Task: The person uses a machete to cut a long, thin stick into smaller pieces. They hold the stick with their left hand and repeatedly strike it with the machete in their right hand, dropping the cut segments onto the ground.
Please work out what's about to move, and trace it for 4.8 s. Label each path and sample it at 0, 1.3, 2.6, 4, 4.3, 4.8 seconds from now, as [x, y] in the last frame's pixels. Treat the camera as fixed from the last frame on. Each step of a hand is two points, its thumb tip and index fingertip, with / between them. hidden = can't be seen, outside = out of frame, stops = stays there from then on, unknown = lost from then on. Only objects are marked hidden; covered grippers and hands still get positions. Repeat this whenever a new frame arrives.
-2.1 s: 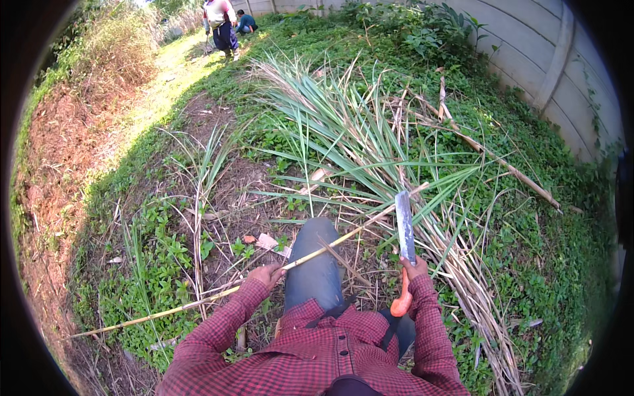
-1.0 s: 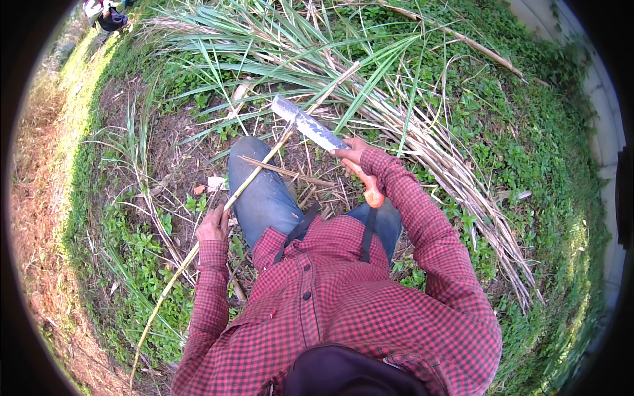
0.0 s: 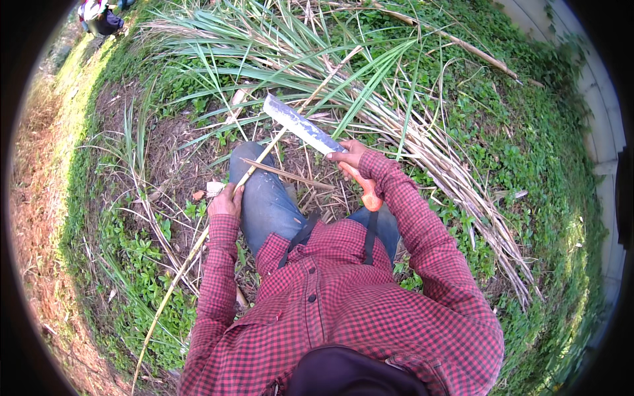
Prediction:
machete with orange handle: [323, 143] [370, 131] [344, 149] [364, 124] [382, 118] [391, 113]
long thin yellow cane stalk: [232, 194] [248, 211] [237, 212] [236, 216] [237, 215] [233, 221]
left hand: [242, 187]/[234, 188] [250, 211]/[237, 199] [223, 235]/[217, 236] [219, 239]/[213, 244] [222, 237]/[214, 239] [212, 256]/[206, 257]
right hand: [332, 153]/[333, 151] [363, 147]/[367, 146] [356, 159]/[361, 153] [378, 141]/[381, 135] [388, 135]/[392, 129] [396, 128]/[401, 124]

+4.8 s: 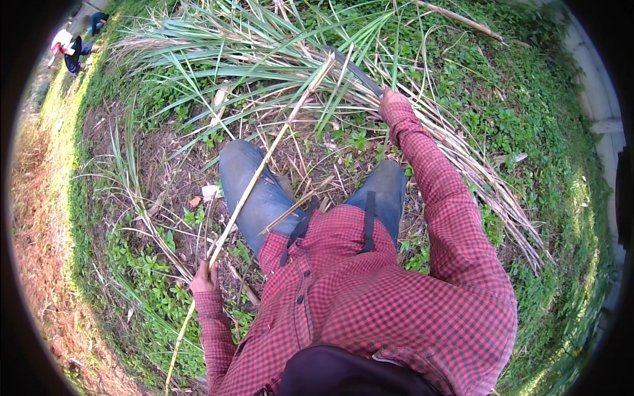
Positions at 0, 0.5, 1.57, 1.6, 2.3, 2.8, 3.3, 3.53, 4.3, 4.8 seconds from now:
machete with orange handle: [374, 88] [349, 122] [386, 96] [391, 94] [323, 124] [359, 124] [303, 157] [333, 111] [340, 86] [351, 104]
long thin yellow cane stalk: [230, 224] [234, 220] [231, 221] [230, 221] [230, 216] [229, 217] [231, 211] [233, 212] [240, 218] [237, 212]
left hand: [215, 262]/[209, 264] [226, 239]/[221, 241] [219, 251]/[215, 253] [218, 252]/[214, 253] [222, 243]/[217, 246] [219, 241]/[214, 247] [223, 227]/[221, 230] [224, 230]/[223, 233] [229, 242]/[224, 245] [227, 232]/[224, 236]
right hand: [382, 103]/[387, 98] [360, 146]/[366, 138] [392, 110]/[396, 109] [393, 112]/[398, 111] [349, 133]/[348, 123] [368, 147]/[373, 140] [328, 167]/[330, 156] [321, 131]/[335, 129] [321, 97]/[326, 95] [328, 111]/[332, 112]

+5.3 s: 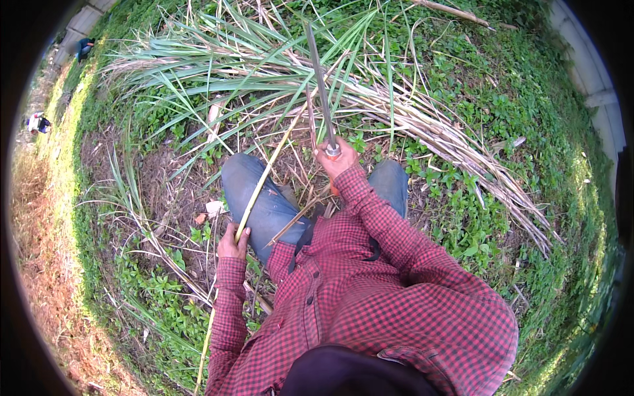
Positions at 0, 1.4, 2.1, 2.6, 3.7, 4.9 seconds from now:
machete with orange handle: [329, 129] [350, 106] [367, 119] [369, 104] [354, 111] [336, 116]
long thin yellow cane stalk: [241, 228] [241, 240] [231, 230] [225, 241] stops
left hand: [244, 226]/[241, 229] [228, 265]/[230, 280] [216, 272]/[213, 276] [214, 283]/[210, 286] stops
right hand: [320, 154]/[328, 148] [370, 116]/[371, 109] [362, 141]/[369, 133] [385, 120]/[387, 111] [351, 122]/[350, 121] [328, 126]/[335, 135]

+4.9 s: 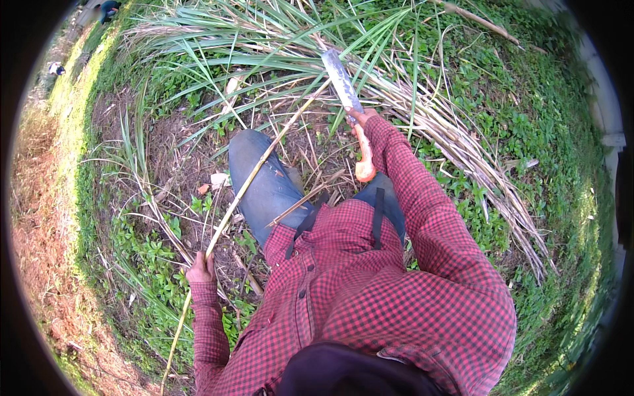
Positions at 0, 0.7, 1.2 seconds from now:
machete with orange handle: [353, 107] [344, 106] [341, 115]
long thin yellow cane stalk: [224, 222] [209, 262] [208, 273]
left hand: [211, 255]/[205, 259] [225, 253]/[212, 244] [239, 219]/[232, 223]

